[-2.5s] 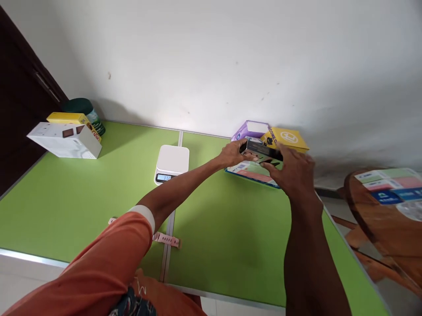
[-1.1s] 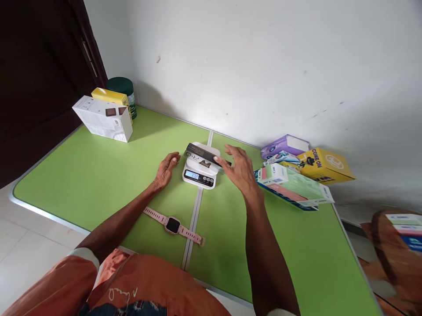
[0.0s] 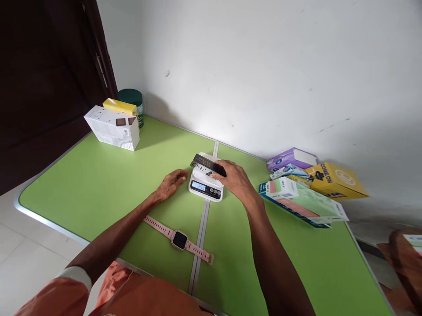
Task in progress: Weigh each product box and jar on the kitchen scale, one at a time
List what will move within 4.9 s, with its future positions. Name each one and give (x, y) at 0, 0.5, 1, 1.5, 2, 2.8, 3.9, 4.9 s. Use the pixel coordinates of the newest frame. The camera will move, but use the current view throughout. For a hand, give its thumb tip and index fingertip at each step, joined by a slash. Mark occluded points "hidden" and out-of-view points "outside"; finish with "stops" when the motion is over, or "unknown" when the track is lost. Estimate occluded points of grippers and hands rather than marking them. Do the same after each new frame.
black and green small box: (209, 168) (207, 166) (131, 152) (100, 152) (101, 152) (103, 147) stops
light green toothpaste box: (310, 200) (310, 200) (310, 200) (310, 200) (310, 200) (310, 200) (298, 191) (260, 199)
left hand: (189, 176)/(189, 175) (189, 171)/(188, 171) (134, 169)/(137, 177) (151, 188)/(150, 191) (145, 186)/(148, 191) (169, 173)/(165, 174) (219, 212)/(211, 213) (230, 200)/(222, 203)
right hand: (213, 172)/(212, 165) (210, 172)/(209, 167) (132, 156)/(137, 150) (105, 156)/(106, 152) (106, 157)/(102, 144) (199, 168)/(196, 164) (290, 194)/(302, 182) (254, 207)/(259, 196)

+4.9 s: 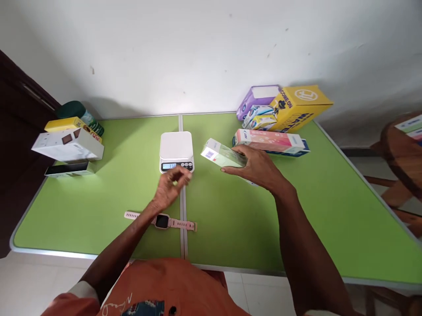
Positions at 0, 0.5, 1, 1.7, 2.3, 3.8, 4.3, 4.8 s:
light green toothpaste box: (226, 157) (198, 154) (189, 148) (177, 143) (173, 142) (64, 171) (57, 174) (46, 179)
left hand: (190, 171)/(189, 177) (158, 147)/(161, 140) (153, 146)/(164, 139) (148, 145)/(162, 140) (148, 144)/(163, 140) unknown
right hand: (221, 167)/(226, 155) (192, 159)/(199, 153) (183, 154)/(190, 143) (180, 146)/(183, 129) (175, 146)/(178, 133) (82, 174)/(80, 159) (70, 176)/(69, 165) (85, 174)/(79, 166)

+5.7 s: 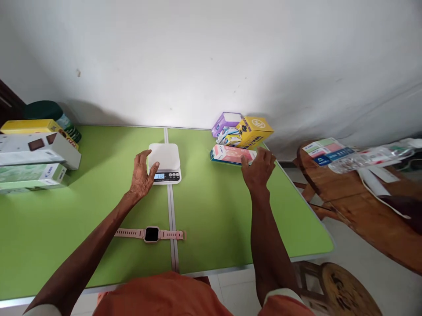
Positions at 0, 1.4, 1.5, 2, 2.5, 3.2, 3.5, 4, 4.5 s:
pink toothpaste box: (234, 154) (239, 157) (237, 156) (163, 152) (166, 153) stops
left hand: (159, 163)/(153, 152) (223, 162)/(223, 148) (223, 159)/(218, 144) (153, 157)/(144, 145) (150, 157)/(144, 146) (148, 157)/(146, 149) (148, 157)/(146, 149) (148, 157)/(147, 150) (154, 161)/(144, 144)
right hand: (243, 155)/(253, 147) (245, 163)/(255, 154) (243, 163)/(250, 154) (176, 156)/(181, 143) unknown

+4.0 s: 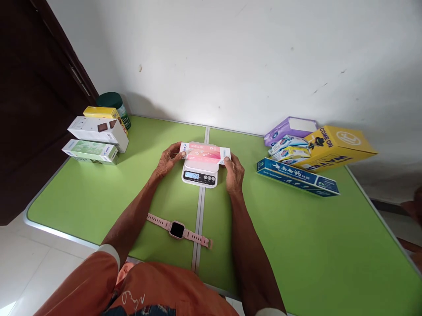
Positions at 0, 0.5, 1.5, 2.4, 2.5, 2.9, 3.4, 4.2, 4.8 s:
pink toothpaste box: (204, 154) (204, 154) (110, 146) (92, 147) (92, 147) (89, 148) stops
blue toothpaste box: (297, 177) (297, 177) (297, 177) (297, 177) (297, 177) (297, 177) (297, 177) (297, 176) (296, 186)
left hand: (185, 153)/(184, 145) (190, 158)/(182, 140) (83, 160)/(75, 138) (67, 153)/(66, 138) (68, 153)/(67, 139) (68, 152)/(65, 139) (126, 142)/(123, 136) (265, 177)/(269, 156) (259, 183)/(265, 171)
right hand: (226, 157)/(223, 153) (229, 157)/(225, 152) (123, 157)/(131, 143) (103, 153)/(108, 148) (103, 153)/(109, 148) (107, 152)/(109, 144) (156, 164)/(156, 161) (340, 182)/(339, 185) (326, 195)/(330, 196)

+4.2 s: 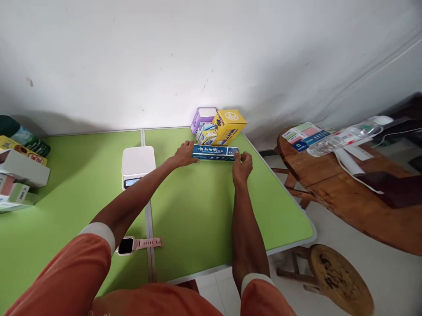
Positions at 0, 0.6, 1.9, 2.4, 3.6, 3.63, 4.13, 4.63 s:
blue toothpaste box: (216, 154) (216, 162) (136, 156) (134, 156) (139, 157) (139, 157) (71, 157) outside
left hand: (197, 162)/(195, 145) (193, 168)/(194, 157) (89, 154)/(104, 148) (95, 156)/(112, 150) (124, 169)/(114, 151) (124, 169)/(115, 151) (38, 176)/(26, 149) outside
right hand: (238, 150)/(240, 151) (233, 161)/(237, 161) unknown

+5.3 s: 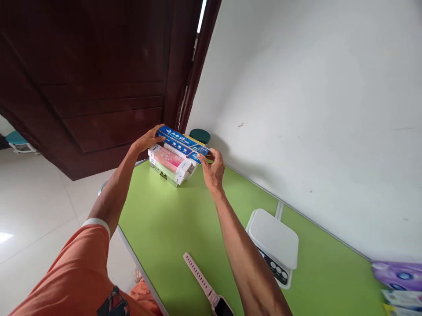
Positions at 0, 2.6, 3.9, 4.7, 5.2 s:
blue toothpaste box: (185, 146) (171, 134) stops
left hand: (165, 139)/(165, 126) outside/(407, 290) outside (247, 214)/(237, 203) (260, 212)/(257, 206)

